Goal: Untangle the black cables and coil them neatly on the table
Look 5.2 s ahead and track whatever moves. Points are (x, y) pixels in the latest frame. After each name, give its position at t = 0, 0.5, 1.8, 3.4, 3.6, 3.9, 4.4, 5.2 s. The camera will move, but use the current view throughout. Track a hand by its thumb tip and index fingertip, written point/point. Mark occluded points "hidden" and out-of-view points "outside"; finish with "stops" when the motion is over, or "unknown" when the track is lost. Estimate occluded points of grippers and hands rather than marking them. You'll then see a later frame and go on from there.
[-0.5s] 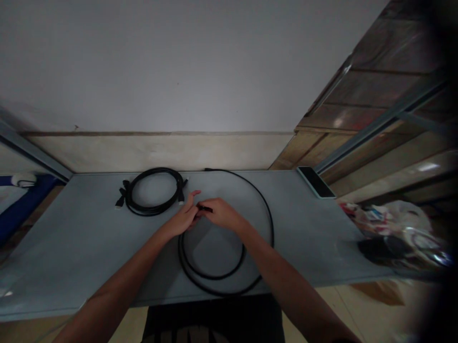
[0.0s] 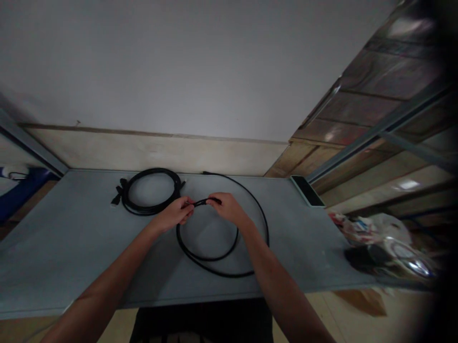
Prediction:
single black cable: (218, 232) (211, 237) (209, 222) (210, 212) (212, 211) (210, 219) (214, 206) (211, 201)
left hand: (197, 207)/(195, 207) (197, 208)/(198, 212) (195, 201)/(194, 207) (193, 201)/(195, 199) (194, 201)/(197, 197) (195, 202)/(199, 202) (198, 208)/(198, 208) (194, 211)/(194, 198)
right hand: (208, 201)/(207, 204) (203, 208)/(203, 214) (215, 191)/(216, 198) (225, 183)/(223, 188) (222, 187)/(220, 188) (216, 194)/(213, 196) (232, 180)/(230, 186) (229, 182)/(225, 182)

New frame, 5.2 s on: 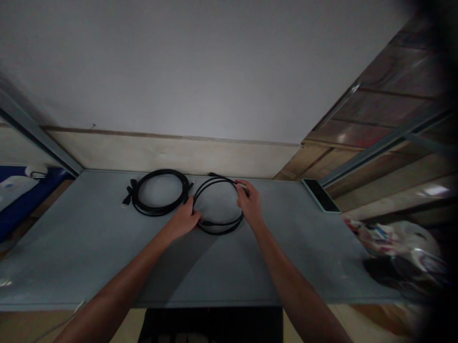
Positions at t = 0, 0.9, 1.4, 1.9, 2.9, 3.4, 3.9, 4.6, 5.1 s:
single black cable: (218, 204) (217, 204) (212, 201) (207, 228) (218, 223) (213, 239) (209, 248) (212, 241) (214, 219)
left hand: (201, 213)/(201, 200) (201, 198)/(199, 191) (194, 194)/(193, 187) (199, 201)/(202, 198) (201, 201)/(202, 196) (206, 210)/(206, 196) (207, 207)/(207, 196) (204, 203)/(203, 212) (203, 201)/(205, 206)
right hand: (237, 185)/(233, 184) (240, 183)/(236, 191) (231, 187)/(227, 184) (219, 194)/(214, 198) (226, 194)/(223, 193) (213, 209)/(209, 208) (206, 215)/(202, 215) (212, 210)/(216, 215) (226, 193)/(231, 200)

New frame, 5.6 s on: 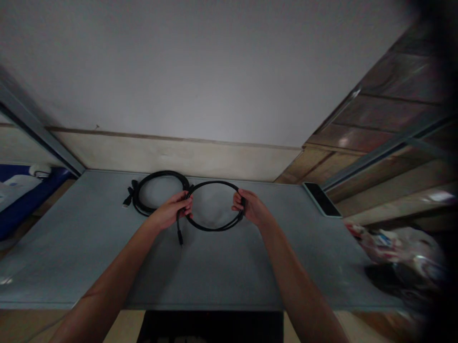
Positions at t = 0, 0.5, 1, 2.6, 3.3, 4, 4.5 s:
single black cable: (214, 207) (210, 205) (200, 195) (177, 202) (213, 230) stops
bundle of coiled black cables: (160, 193) (160, 193) (160, 193) (174, 206) (212, 234) stops
left hand: (193, 199)/(192, 199) (191, 197)/(182, 205) (174, 184)/(174, 178) (151, 187)/(157, 187) (180, 217)/(186, 210) (185, 178)/(185, 187) (198, 170)/(198, 178)
right hand: (237, 190)/(240, 199) (240, 197)/(246, 204) (223, 195)/(224, 182) (205, 189)/(201, 184) (248, 214)/(238, 207) (245, 172)/(240, 175) (248, 166)/(243, 177)

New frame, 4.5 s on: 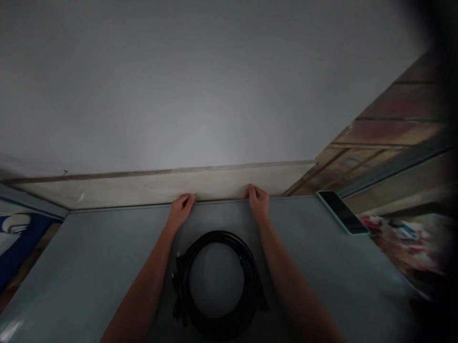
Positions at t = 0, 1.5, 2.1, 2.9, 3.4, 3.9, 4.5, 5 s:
single black cable: (218, 281) (218, 281) (218, 281) (218, 281) (239, 267) (268, 226) (266, 220) (267, 216)
bundle of coiled black cables: (218, 286) (218, 286) (218, 286) (218, 286) (238, 272) (267, 231) (267, 224) (264, 222)
left hand: (193, 197)/(194, 204) (197, 197)/(196, 204) (196, 196)/(196, 203) (176, 278)/(170, 258) (221, 275)/(207, 249) (261, 260)/(244, 217) (245, 252)/(237, 225) (231, 253)/(234, 240)
right hand: (250, 185)/(246, 197) (250, 183)/(246, 196) (250, 183)/(246, 196) (244, 193)/(242, 198) (264, 269)/(274, 247) (292, 226)/(295, 210) (295, 215)/(296, 209) (284, 199)/(284, 198)

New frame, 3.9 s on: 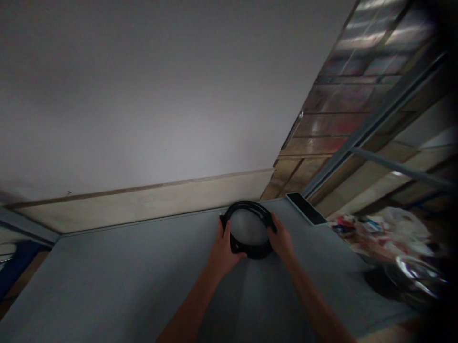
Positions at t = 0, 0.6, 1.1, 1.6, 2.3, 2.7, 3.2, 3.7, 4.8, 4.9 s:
single black cable: (248, 227) (248, 223) (249, 219) (255, 215) (201, 286) (202, 286) (200, 285) (217, 304) (227, 297) (225, 298)
left hand: (246, 258)/(229, 221) (231, 251)/(223, 229) (219, 254)/(221, 242) (214, 249)/(217, 241) (176, 269)/(179, 257) (178, 278)/(183, 263) (175, 274)/(176, 260) (156, 300)/(160, 294) (145, 307)/(142, 287) (139, 281)/(133, 263)
right hand: (269, 226)/(271, 212) (270, 215)/(272, 211) (260, 203)/(260, 203) (268, 191)/(265, 192) unknown

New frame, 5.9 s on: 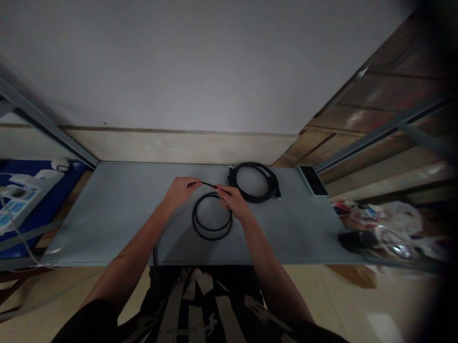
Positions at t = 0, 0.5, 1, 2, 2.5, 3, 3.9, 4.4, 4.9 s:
single black cable: (210, 212) (206, 198) (195, 202) (204, 217) (197, 210) (191, 207) (186, 220) (190, 223) (197, 216)
left hand: (202, 183)/(203, 183) (160, 155)/(159, 154) (139, 182)/(140, 183) (205, 191)/(204, 193) (166, 179)/(165, 181) (148, 177)/(147, 179) (216, 196)/(211, 203) (195, 174)/(184, 185) (186, 165)/(177, 175)
right hand: (216, 189)/(212, 188) (219, 190)/(214, 186) (223, 200)/(218, 195) (220, 199)/(215, 196) (231, 196)/(226, 192) (231, 198)/(227, 194) (218, 201)/(215, 202) (233, 207)/(229, 214) (254, 208)/(250, 213)

